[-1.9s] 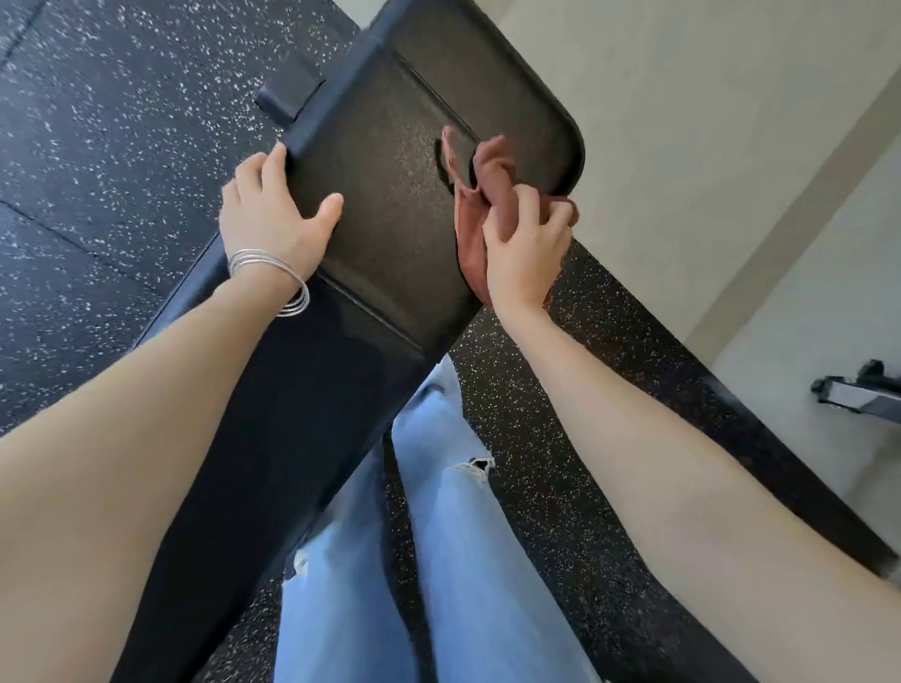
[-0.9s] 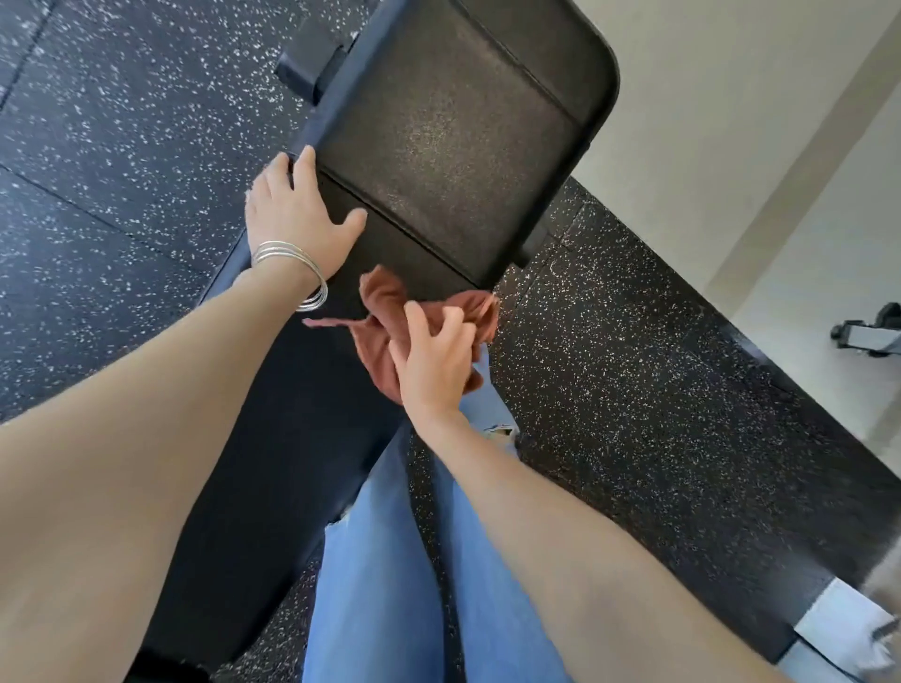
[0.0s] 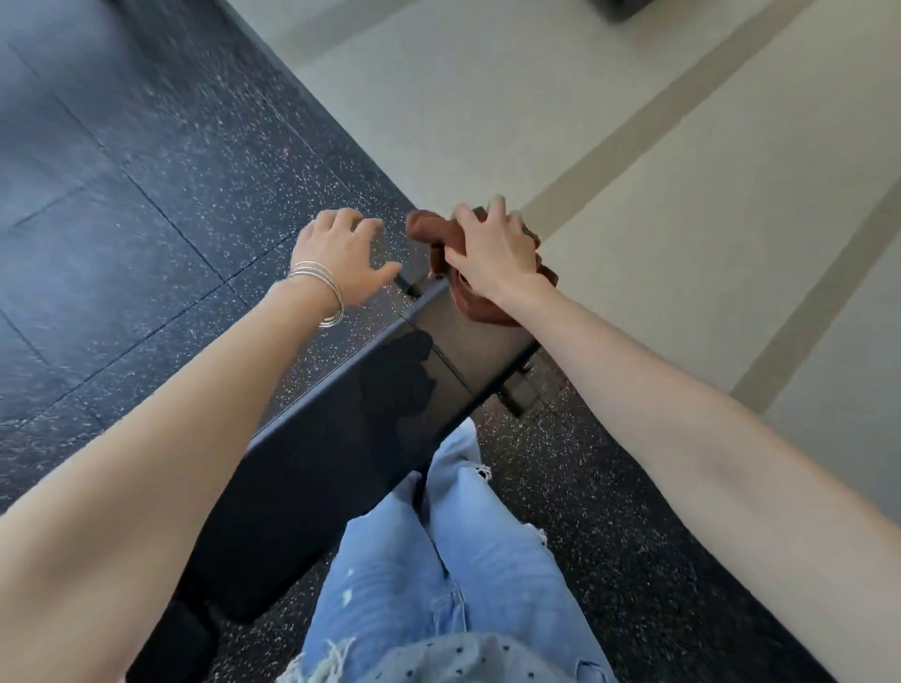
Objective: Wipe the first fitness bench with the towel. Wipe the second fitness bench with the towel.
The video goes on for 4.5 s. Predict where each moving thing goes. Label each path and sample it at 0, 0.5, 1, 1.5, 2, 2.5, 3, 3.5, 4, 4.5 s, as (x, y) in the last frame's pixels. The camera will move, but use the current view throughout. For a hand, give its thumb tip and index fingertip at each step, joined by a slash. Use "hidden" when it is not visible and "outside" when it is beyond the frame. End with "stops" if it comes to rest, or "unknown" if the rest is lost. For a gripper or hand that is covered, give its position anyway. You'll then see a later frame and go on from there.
rust-red towel: (479, 268) (503, 229) (642, 230) (649, 161) (645, 79) outside outside outside outside outside
left hand: (399, 261)/(376, 217) (414, 223)/(370, 159) (543, 266)/(484, 208) (537, 215)/(473, 145) (541, 126)/(485, 53) (648, 34)/outside outside outside outside outside
right hand: (448, 243)/(461, 220) (465, 203)/(475, 170) (601, 227)/(601, 184) (600, 170)/(603, 118) (589, 86)/(595, 36) outside outside outside outside outside

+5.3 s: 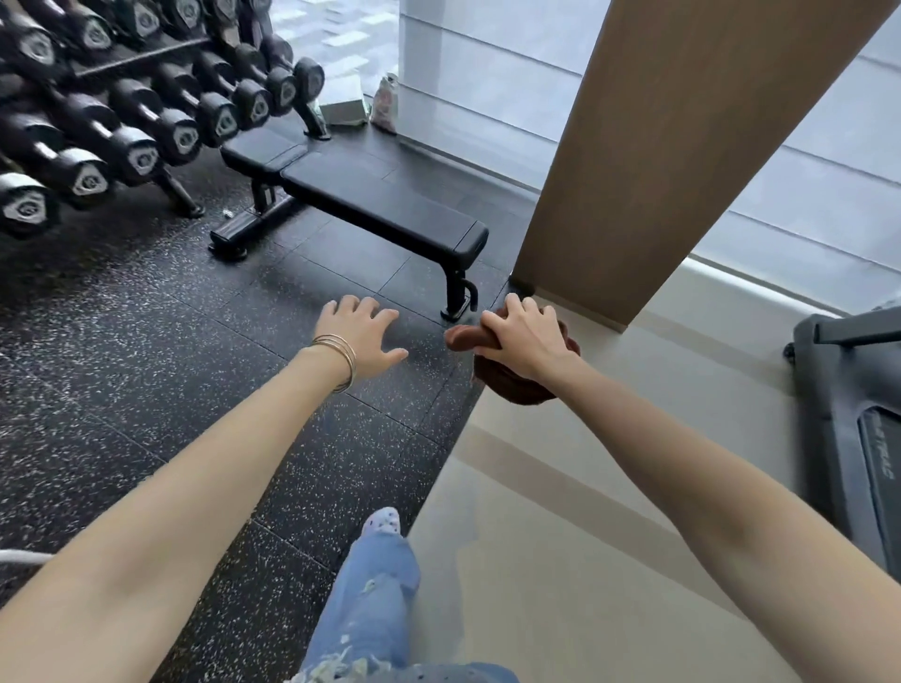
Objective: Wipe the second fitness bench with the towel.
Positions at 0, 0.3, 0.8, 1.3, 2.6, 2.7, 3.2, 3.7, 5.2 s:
rust-red towel: (515, 355) (492, 272) (482, 212) (501, 158) (455, 209) (453, 218) (458, 235) (470, 223) (471, 228)
left hand: (406, 345)/(395, 305) (402, 258)/(393, 227) (408, 205)/(400, 184) (444, 152)/(436, 138) (422, 200)/(429, 192) (423, 209)/(429, 199) (442, 215)/(445, 207) stops
right hand: (476, 346)/(488, 322) (456, 264)/(470, 246) (454, 207)/(463, 195) (478, 152)/(485, 146) (443, 202)/(452, 203) (442, 211)/(450, 211) (445, 238)/(452, 234) (462, 216)/(469, 217) (464, 225)/(475, 223)

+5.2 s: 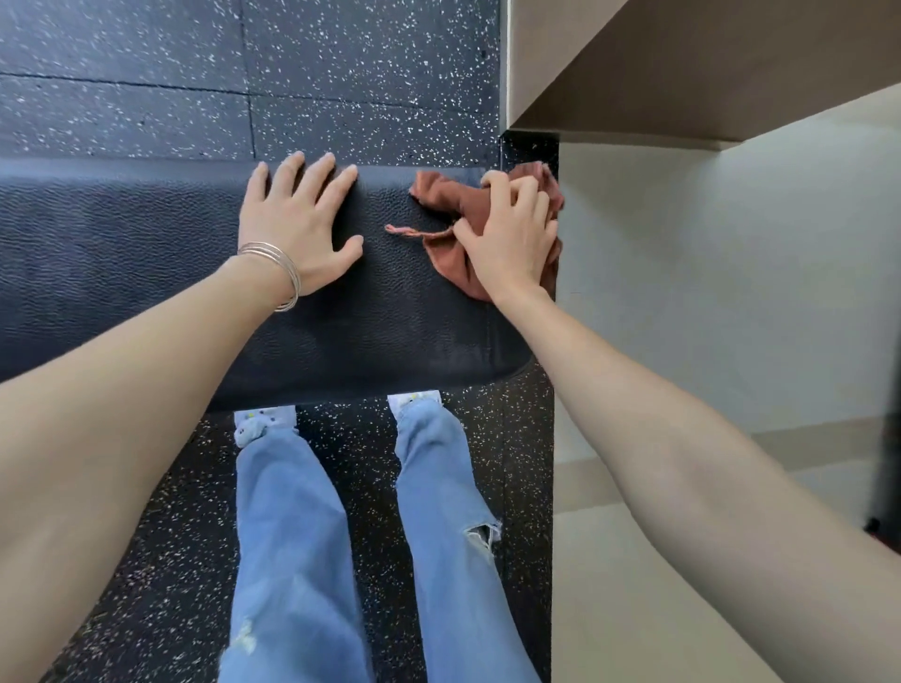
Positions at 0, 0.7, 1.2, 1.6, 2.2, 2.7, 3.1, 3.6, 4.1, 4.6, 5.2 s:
rust-red towel: (490, 230) (339, 371) (310, 322) (429, 218) (441, 192) (359, 211) (297, 236) (248, 290) (93, 357) (183, 192) (115, 200)
left hand: (358, 235)/(346, 165) (257, 228)/(263, 160) (219, 220)/(221, 154) (128, 203)/(105, 149) (148, 199)/(110, 151) (112, 205)/(93, 140) (71, 218)/(54, 146) outside outside outside outside
right hand: (457, 225)/(484, 190) (296, 388)/(322, 345) (262, 338)/(287, 291) (396, 184)/(439, 169) (401, 158)/(437, 146) (324, 201)/(345, 164) (255, 200)/(304, 191) (207, 289)/(235, 253) (56, 400)/(51, 337) (129, 168)/(171, 144) (61, 173)/(112, 145)

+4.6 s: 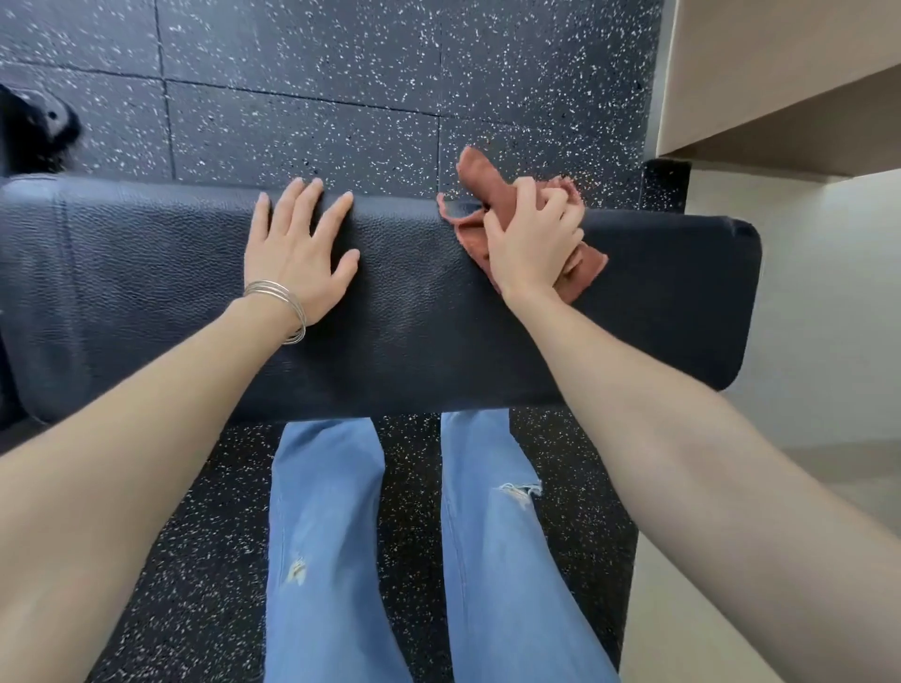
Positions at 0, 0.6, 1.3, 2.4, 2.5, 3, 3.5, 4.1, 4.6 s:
rust-red towel: (525, 232) (485, 238) (548, 249) (383, 380) (381, 372) (353, 342) (294, 283) (241, 333) (385, 241)
left hand: (352, 247)/(340, 188) (279, 244)/(255, 183) (315, 255)/(288, 192) (273, 289)/(254, 219) (262, 298)/(245, 229) (191, 337)/(192, 269) (127, 351)/(137, 286) (98, 347)/(86, 274) (105, 284)/(85, 208)
right hand: (491, 212)/(520, 193) (455, 217)/(484, 194) (528, 235)/(553, 204) (363, 403)/(355, 370) (362, 395)/(353, 361) (314, 358)/(329, 317) (262, 274)/(274, 231) (220, 337)/(212, 293) (350, 227)/(376, 190)

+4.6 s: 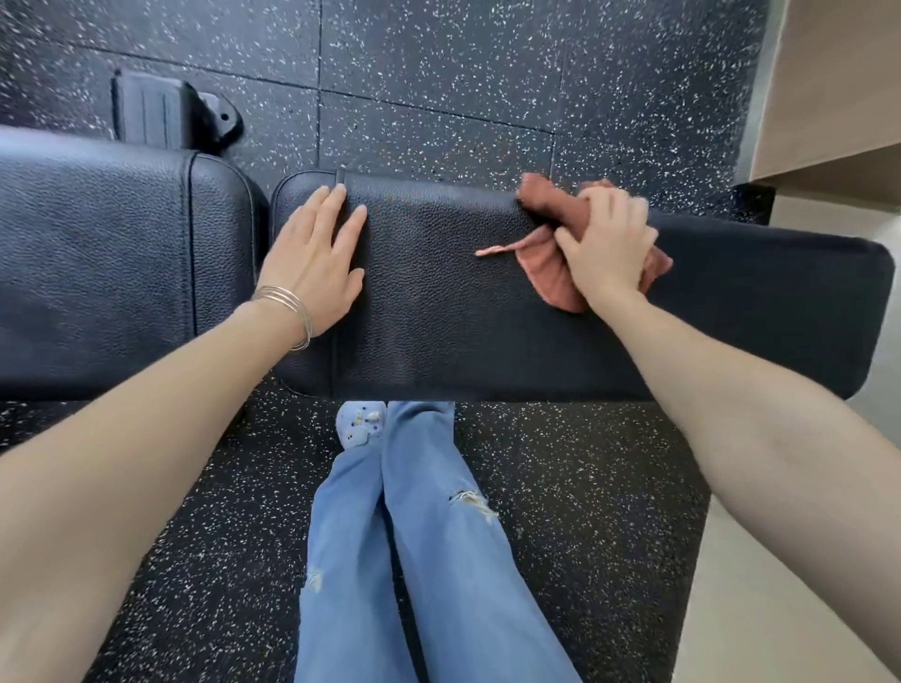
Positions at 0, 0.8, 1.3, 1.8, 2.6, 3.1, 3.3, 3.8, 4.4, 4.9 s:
rust-red towel: (586, 244) (564, 241) (408, 230) (383, 195) (323, 213) (309, 212) (308, 236) (333, 371) (512, 373) (596, 377)
left hand: (360, 267)/(353, 200) (346, 267)/(338, 196) (283, 271)/(256, 194) (248, 287)/(238, 202) (216, 288)/(194, 196) (202, 306)/(189, 221) (196, 326)/(187, 241) (218, 343)/(203, 260) (343, 384)/(332, 311) (426, 400)/(430, 333)
right hand: (557, 230)/(582, 198) (523, 241)/(549, 208) (368, 249)/(380, 202) (331, 177)/(354, 143) (273, 228)/(291, 187) (256, 194)/(266, 149) (264, 249)/(276, 207) (304, 402)/(293, 365) (478, 387)/(486, 361) (563, 390)/(572, 365)

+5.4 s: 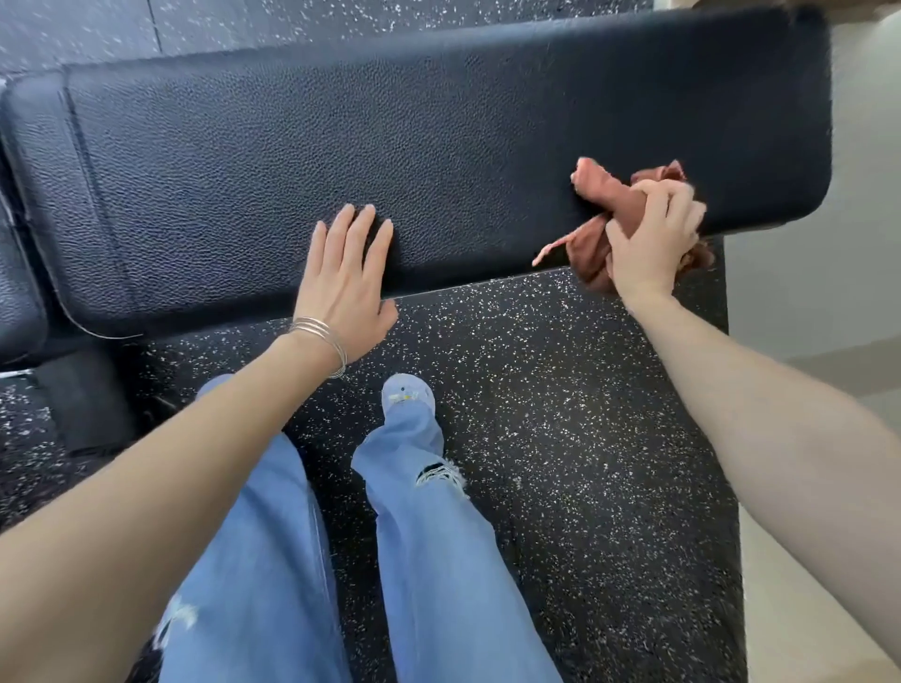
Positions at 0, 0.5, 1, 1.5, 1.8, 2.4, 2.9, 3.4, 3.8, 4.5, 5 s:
rust-red towel: (636, 228) (422, 212) (456, 184) (35, 240) outside (13, 264) outside outside outside outside outside
left hand: (386, 299)/(380, 221) (275, 293)/(243, 209) (117, 286)/(59, 202) outside outside outside outside outside outside outside outside
right hand: (614, 223)/(637, 193) (371, 218)/(382, 177) (410, 158)/(444, 130) (4, 287)/outside outside (2, 318)/outside outside outside outside outside outside

